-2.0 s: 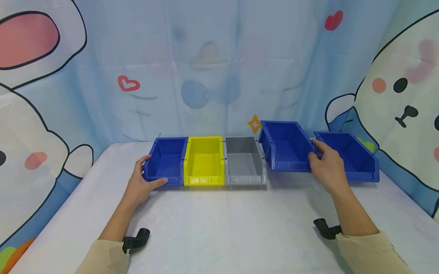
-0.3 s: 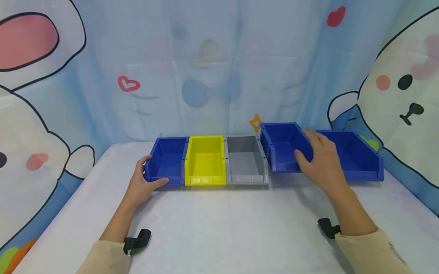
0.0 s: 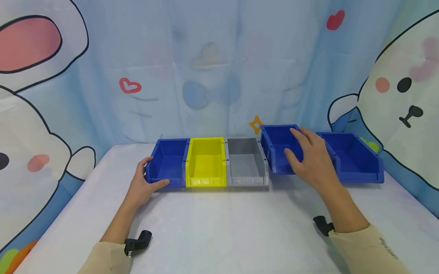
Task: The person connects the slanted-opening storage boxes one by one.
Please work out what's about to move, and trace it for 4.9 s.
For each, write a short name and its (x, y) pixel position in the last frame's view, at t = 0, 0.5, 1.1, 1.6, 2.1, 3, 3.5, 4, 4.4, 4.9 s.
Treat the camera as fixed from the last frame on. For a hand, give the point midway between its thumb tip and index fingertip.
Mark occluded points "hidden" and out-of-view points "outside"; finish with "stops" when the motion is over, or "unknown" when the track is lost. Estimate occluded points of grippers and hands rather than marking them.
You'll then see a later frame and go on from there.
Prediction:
blue plastic storage bin: (286, 149) (288, 149) (288, 149) (288, 149) (288, 152) (286, 157) stops
right hand: (299, 140) (282, 149) (278, 153) (277, 154) (277, 156) (276, 159) stops

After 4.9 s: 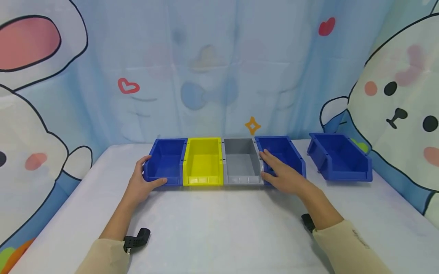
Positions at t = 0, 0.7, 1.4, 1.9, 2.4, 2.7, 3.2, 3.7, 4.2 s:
blue plastic storage bin: (340, 157) (340, 157) (340, 157) (340, 157) (340, 157) (340, 158) (337, 159) (339, 155) (331, 149)
right hand: (272, 161) (294, 150) (330, 138) (358, 139) (371, 151) (372, 158) (373, 161) (375, 159) (366, 150)

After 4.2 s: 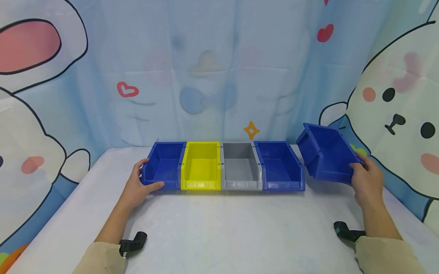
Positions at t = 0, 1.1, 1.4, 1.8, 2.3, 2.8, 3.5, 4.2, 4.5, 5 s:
right hand: (365, 155) (361, 151) (362, 151) (361, 152) (362, 151) (360, 153) (348, 145) (321, 149) (317, 151) (314, 153)

